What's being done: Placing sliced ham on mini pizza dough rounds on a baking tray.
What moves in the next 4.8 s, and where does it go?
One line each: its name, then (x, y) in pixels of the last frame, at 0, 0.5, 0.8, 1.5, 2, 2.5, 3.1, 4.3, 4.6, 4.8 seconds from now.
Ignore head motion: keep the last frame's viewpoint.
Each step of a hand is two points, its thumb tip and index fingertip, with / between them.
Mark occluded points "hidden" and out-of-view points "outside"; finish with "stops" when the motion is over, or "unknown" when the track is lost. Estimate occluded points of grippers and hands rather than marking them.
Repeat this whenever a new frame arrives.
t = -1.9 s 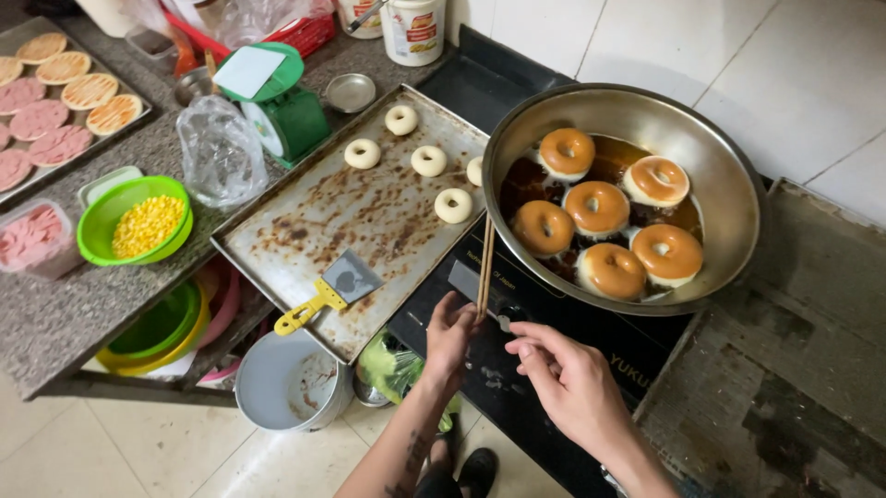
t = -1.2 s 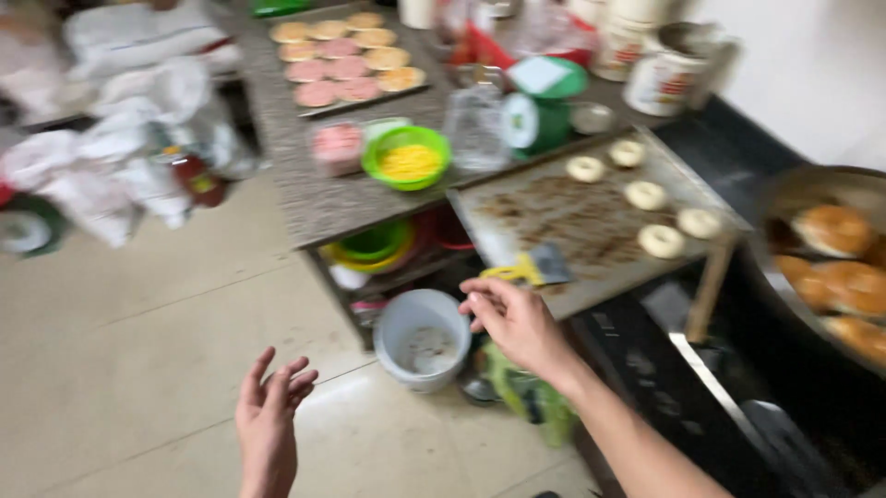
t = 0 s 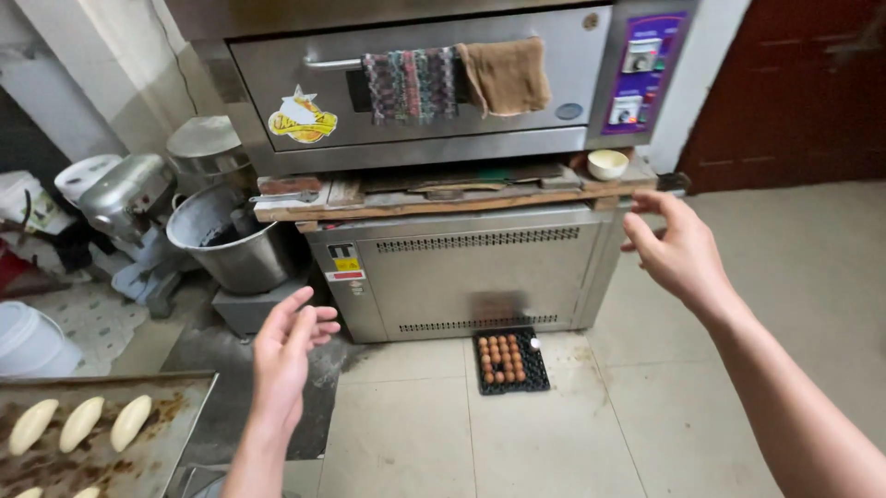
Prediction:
steel oven door with bar handle: (422, 86) (422, 86) (408, 80) (403, 90) (402, 101) (406, 83) (414, 84) hidden hidden hidden
left hand: (307, 315)/(310, 292) (329, 122)/(329, 116) (333, 62)/(337, 68) (332, 100)/(338, 102) (335, 107)/(341, 106) (336, 61)/(344, 62) (336, 58)/(343, 60) outside outside outside
right hand: (629, 222)/(638, 196) (496, 81)/(500, 49) (489, 62)/(487, 35) (484, 111)/(488, 89) (485, 118)/(489, 94) (481, 74)/(486, 62) (473, 61)/(483, 52) outside unknown

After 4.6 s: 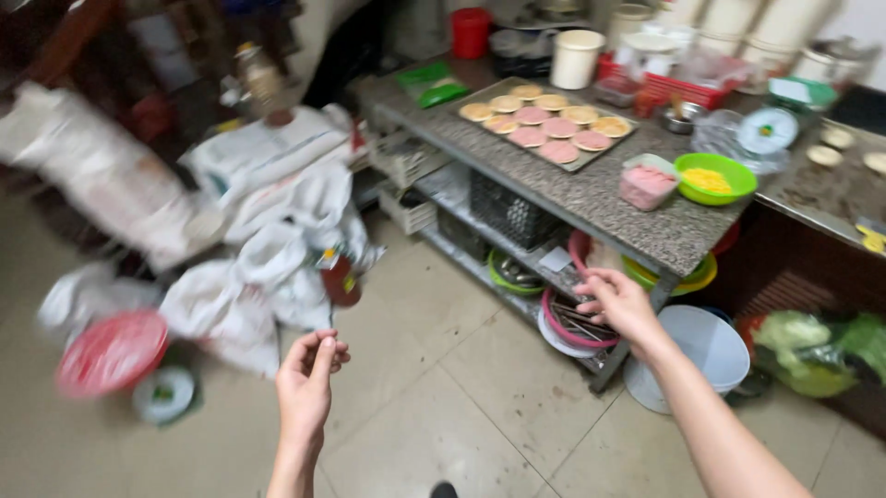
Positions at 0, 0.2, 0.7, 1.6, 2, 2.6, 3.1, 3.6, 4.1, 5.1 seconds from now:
handful of ham slices: hidden hidden hidden hidden (670, 182) (587, 112) (534, 107) (524, 105) (523, 118) (513, 117)
left hand: (327, 343)/(334, 334) (350, 239)/(357, 237) (489, 139)/(492, 137) (571, 105)/(576, 105) (585, 119)/(589, 120) (582, 96)/(583, 96) (531, 100)/(530, 99) (501, 98)/(500, 102) (503, 114)/(501, 118) (509, 104)/(508, 107)
right hand: (595, 281)/(586, 273) (625, 252)/(620, 249) (662, 216)/(668, 221) (634, 181)/(645, 181) (665, 179)/(672, 184) (595, 115)/(590, 124) (542, 112)/(538, 115) (531, 100)/(527, 102) (525, 112)/(526, 115) (518, 111)/(517, 116)

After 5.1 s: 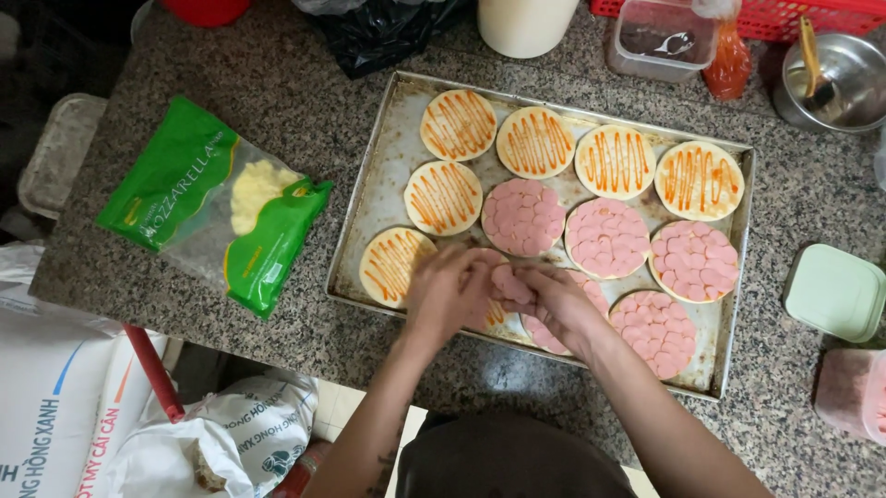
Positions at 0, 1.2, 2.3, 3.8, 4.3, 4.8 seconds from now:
handful of ham slices: (511, 284) (505, 287) (511, 289) (499, 293) (495, 293) (484, 294)
left hand: (491, 265)/(486, 263) (472, 280)/(468, 279) (449, 274)/(441, 278) (450, 289)/(444, 292) (445, 286)/(435, 287) (468, 289)/(465, 288)
right hand: (519, 268)/(509, 264) (502, 272)/(499, 273) (505, 277)/(504, 275) (498, 289)/(493, 280) (495, 284)/(493, 281) (482, 288)/(480, 277)

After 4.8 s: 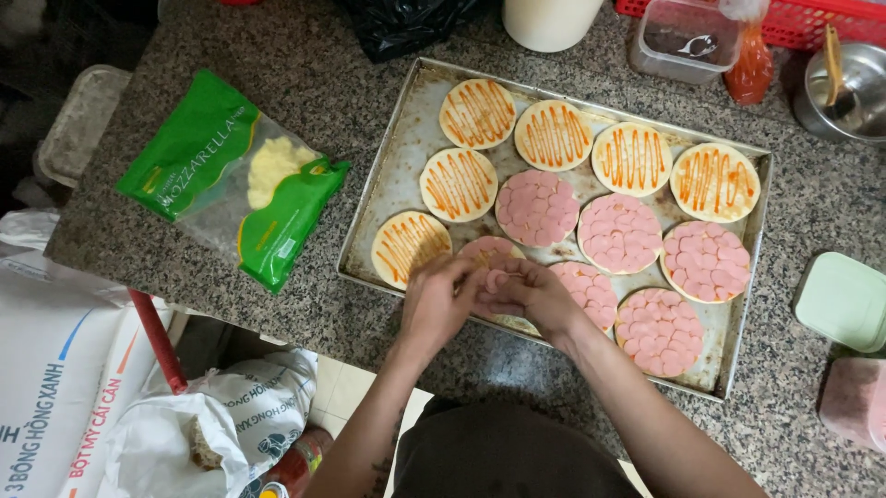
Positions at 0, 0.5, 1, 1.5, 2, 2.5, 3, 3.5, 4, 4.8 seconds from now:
handful of ham slices: (496, 282) (511, 283) (507, 284) (509, 281) (505, 284) (502, 285) (517, 281) (513, 283) (501, 285) (528, 280)
left hand: (481, 276)/(478, 275) (470, 288)/(466, 292) (461, 288)/(455, 292) (470, 286)/(463, 302) (463, 286)/(452, 292) (494, 281)/(488, 281) (475, 305)/(473, 304) (471, 297)/(460, 302) (498, 279)/(487, 279) (482, 253)/(476, 253)
right hand: (494, 276)/(492, 266) (510, 275)/(508, 274) (510, 281)/(507, 275) (516, 279)/(512, 273) (510, 278)/(506, 275) (507, 275)/(504, 274) (521, 271)/(522, 268) (515, 281)/(516, 272) (504, 283)/(502, 276) (536, 266)/(525, 263)

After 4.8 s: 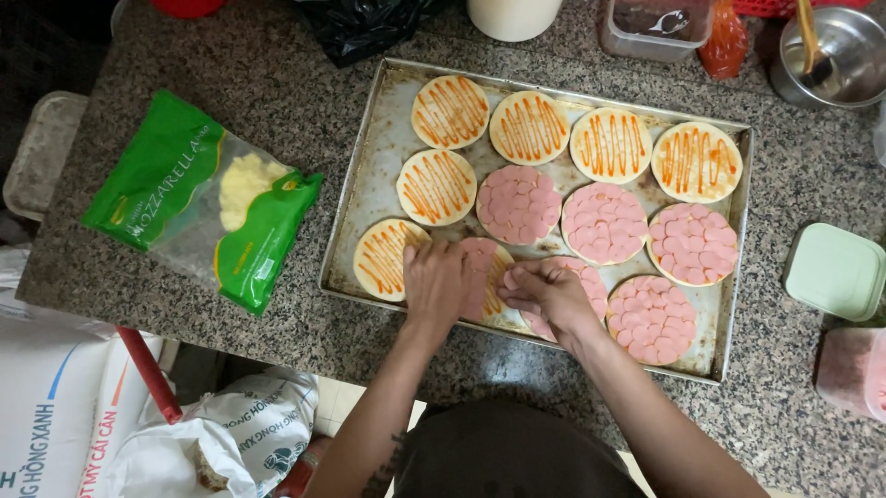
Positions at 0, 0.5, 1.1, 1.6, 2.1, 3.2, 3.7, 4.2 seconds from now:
handful of ham slices: (514, 281) (502, 278) (512, 276) (501, 281) (487, 284) hidden hidden hidden
left hand: (465, 257)/(459, 257) (503, 277)/(497, 271) (469, 279)/(467, 277) (462, 268)/(456, 264) (448, 274)/(442, 275) (505, 278)/(498, 280) (725, 324)/(707, 315) (784, 373)/(779, 364)
right hand: (520, 266)/(509, 263) (512, 268)/(503, 254) (510, 271)/(509, 260) (504, 275)/(501, 270) (497, 276)/(491, 269) (625, 271)/(615, 267) outside (880, 398)/outside

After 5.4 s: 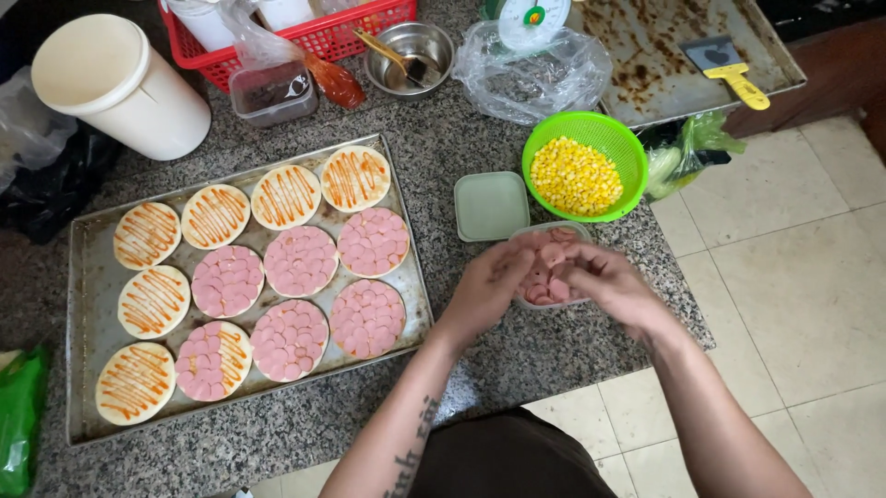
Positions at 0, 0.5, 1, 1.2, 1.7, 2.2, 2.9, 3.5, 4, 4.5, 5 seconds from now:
handful of ham slices: (555, 259) (457, 273) (311, 292) (263, 307) (246, 330) (218, 329) (201, 343) (233, 342) (239, 343) (201, 362) (222, 353)
left hand: (534, 252)/(539, 246) (454, 272)/(443, 264) (277, 293)/(282, 293) (232, 308)/(234, 311) (202, 334)/(212, 325) (198, 324)/(199, 326) (181, 343)/(187, 340) (165, 365)/(176, 370) (188, 360)/(184, 366) (188, 367)/(189, 364) (195, 371)/(198, 372)
right hand: (559, 269)/(549, 262) (462, 270)/(458, 267) (342, 268)/(318, 275) (293, 274)/(270, 287) (280, 296)/(263, 295) (232, 317)/(232, 311) (207, 332)/(213, 326) (228, 327)/(220, 324) (233, 342)/(235, 334) (200, 359)/(207, 349) (229, 343)/(222, 332)

